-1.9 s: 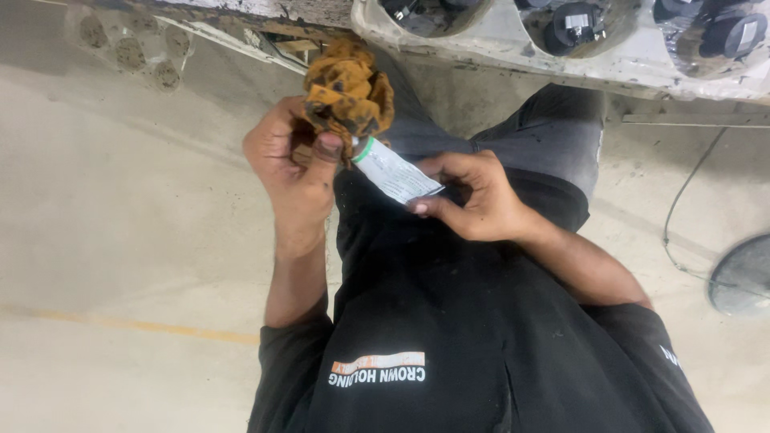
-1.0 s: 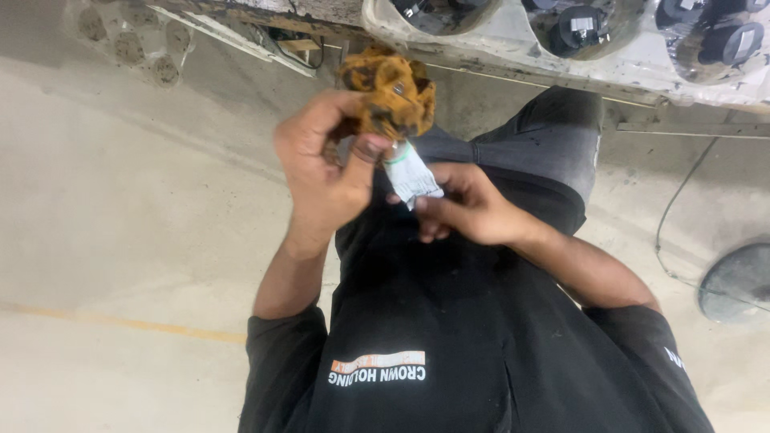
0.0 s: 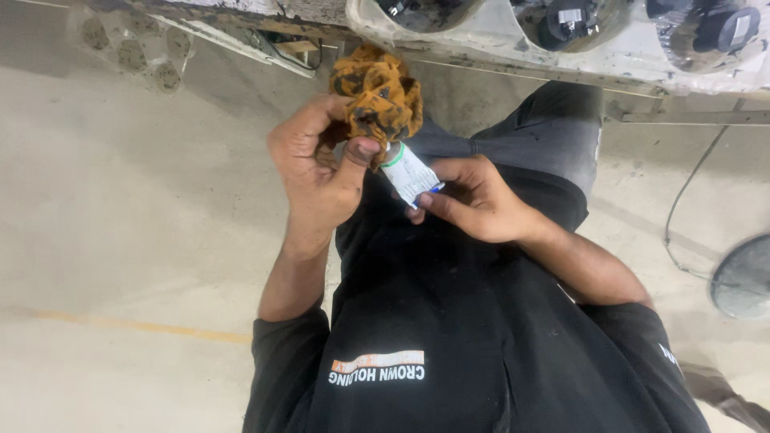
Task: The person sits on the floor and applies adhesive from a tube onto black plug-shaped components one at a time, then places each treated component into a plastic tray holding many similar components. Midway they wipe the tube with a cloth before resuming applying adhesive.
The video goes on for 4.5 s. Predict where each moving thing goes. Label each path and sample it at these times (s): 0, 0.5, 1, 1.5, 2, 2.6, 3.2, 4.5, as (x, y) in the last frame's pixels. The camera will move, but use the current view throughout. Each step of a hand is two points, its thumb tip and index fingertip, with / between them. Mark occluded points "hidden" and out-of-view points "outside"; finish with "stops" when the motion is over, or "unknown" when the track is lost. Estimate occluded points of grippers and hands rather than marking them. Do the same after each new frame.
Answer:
adhesive tube: (409, 173) (417, 173) (429, 171) (423, 170) (420, 166) (434, 154) (426, 142) (470, 130)
stained orange cloth: (377, 99) (388, 100) (396, 105) (385, 104) (380, 102) (380, 105) (370, 97) (330, 85)
left hand: (377, 135)/(365, 116) (390, 130)/(379, 110) (403, 143)/(387, 128) (370, 136)/(372, 116) (377, 139)/(369, 123) (402, 142)/(379, 129) (368, 121)/(347, 117) (292, 76)/(276, 49)
right hand: (427, 197)/(410, 194) (428, 207)/(404, 187) (430, 194)/(416, 190) (452, 197)/(441, 200) (452, 194)/(443, 182) (445, 163)/(446, 142) (438, 141)/(449, 132) (491, 136)/(492, 117)

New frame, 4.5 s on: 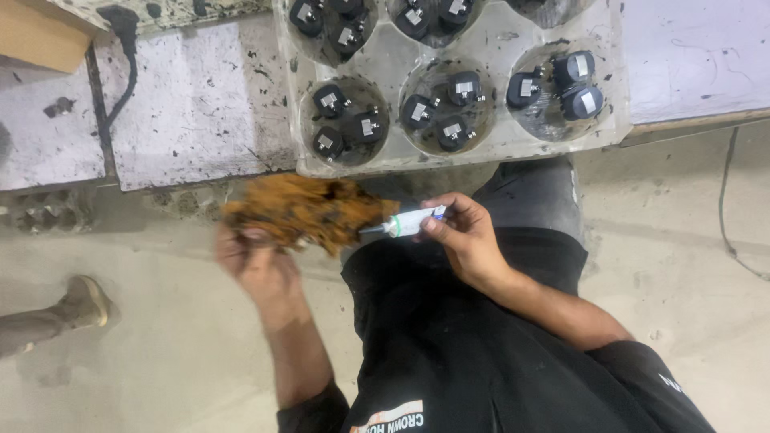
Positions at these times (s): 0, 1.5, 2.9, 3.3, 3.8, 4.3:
adhesive tube: (411, 223) (475, 186) (571, 213) (549, 217) (554, 223) (555, 227)
stained orange cloth: (307, 210) (216, 89) stops
black plug-shaped component: (582, 102) (582, 102) (465, 189) (463, 190) (470, 194) (470, 193)
left hand: (258, 225)/(247, 209) outside (479, 183)/(466, 153) (472, 186)/(460, 146) (477, 192)/(468, 148) (479, 194)/(467, 149)
right hand: (429, 223)/(427, 208) (495, 183)/(485, 173) (597, 218)/(618, 214) (566, 230)/(592, 227) (572, 234)/(596, 234) (570, 245)/(600, 237)

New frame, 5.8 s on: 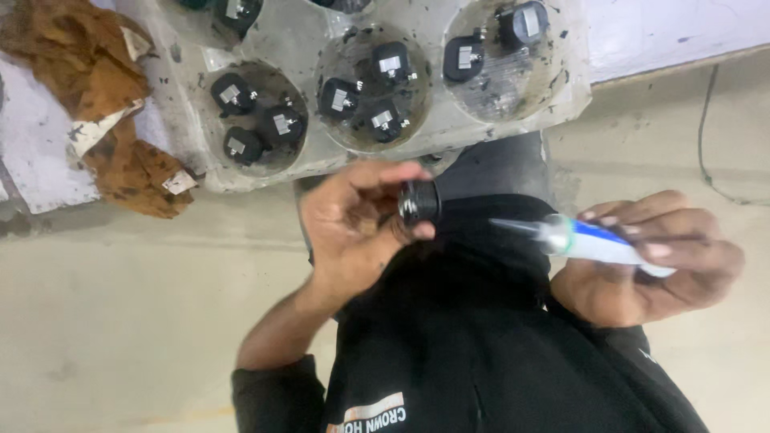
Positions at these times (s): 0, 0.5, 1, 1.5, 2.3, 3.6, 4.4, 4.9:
adhesive tube: (590, 242) (753, 242) (693, 163) (587, 205) (493, 232) (498, 235) (655, 234) (693, 219)
black plug-shaped component: (419, 202) (513, 99) (521, 88) stops
black plug-shaped component: (522, 24) (522, 24) (475, 101) (418, 192) (410, 199) (429, 218) (445, 183) (514, 11)
left hand: (429, 221)/(411, 167) (515, 113)/(546, 79) (565, 9)/outside (462, 193)/(399, 150) (401, 212)/(386, 167) (410, 245)/(417, 194) (444, 211)/(427, 161) outside
right hand: (611, 242)/(650, 247) (756, 256)/outside (701, 189)/(711, 167) (614, 220)/(642, 212) (521, 233)/(544, 244) (522, 257)/(559, 252) (677, 241)/(712, 244) (718, 236)/(757, 237)

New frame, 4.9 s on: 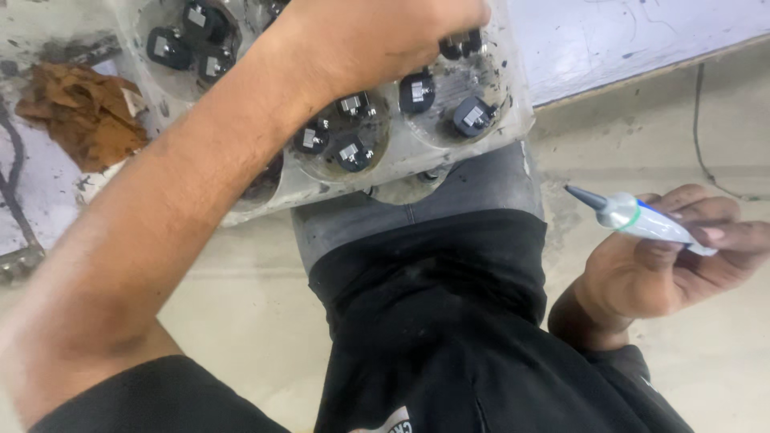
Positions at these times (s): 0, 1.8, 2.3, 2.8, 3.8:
adhesive tube: (641, 220) (617, 178) (486, 225) (422, 261) (419, 259)
black plug-shaped component: hidden hidden (303, 245) (380, 228) (389, 223)
right hand: (664, 235)/(702, 233) (624, 194)/(638, 184) (513, 240)/(544, 233) (431, 276)/(462, 271) (437, 274)/(461, 271)

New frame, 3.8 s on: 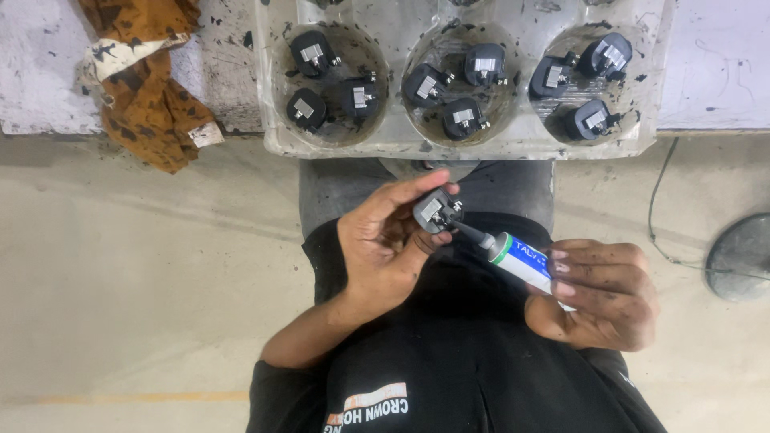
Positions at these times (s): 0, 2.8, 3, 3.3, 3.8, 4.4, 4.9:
adhesive tube: (521, 260) (730, 261) (704, 248) (651, 234) (554, 254) (532, 255) (539, 261)
black plug-shaped component: (436, 210) outside stops
black plug-shaped component: hidden hidden hidden (527, 162) (457, 210) stops
right hand: (536, 279)/(574, 283) (758, 280)/(768, 282) (733, 263)/(743, 255) (670, 244)/(670, 230) (572, 257)/(601, 263) (543, 274)/(576, 277) (551, 275)/(582, 283)

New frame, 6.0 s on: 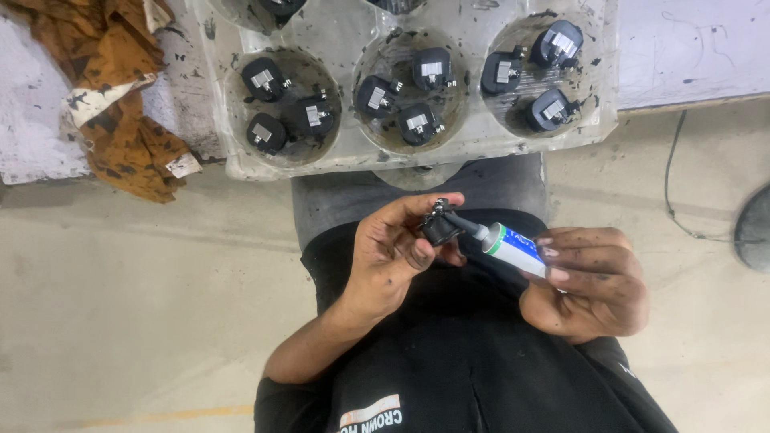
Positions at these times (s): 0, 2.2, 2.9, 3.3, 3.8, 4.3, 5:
adhesive tube: (515, 249) (603, 219) (515, 237) (491, 243) (496, 250) (491, 249) (504, 249)
black plug-shaped component: hidden outside (410, 195) (394, 201) (396, 206) (403, 204) (430, 225)
left hand: (427, 248)/(446, 202) outside (424, 208)/(412, 172) (406, 214)/(397, 169) (413, 222)/(404, 169) (425, 222)/(409, 167) (429, 244)/(432, 198)
right hand: (535, 261)/(567, 266) (614, 232)/(638, 232) (527, 253)/(562, 259) (510, 252)/(533, 263) (519, 260)/(540, 271) (514, 263)/(534, 270) (529, 258)/(552, 270)

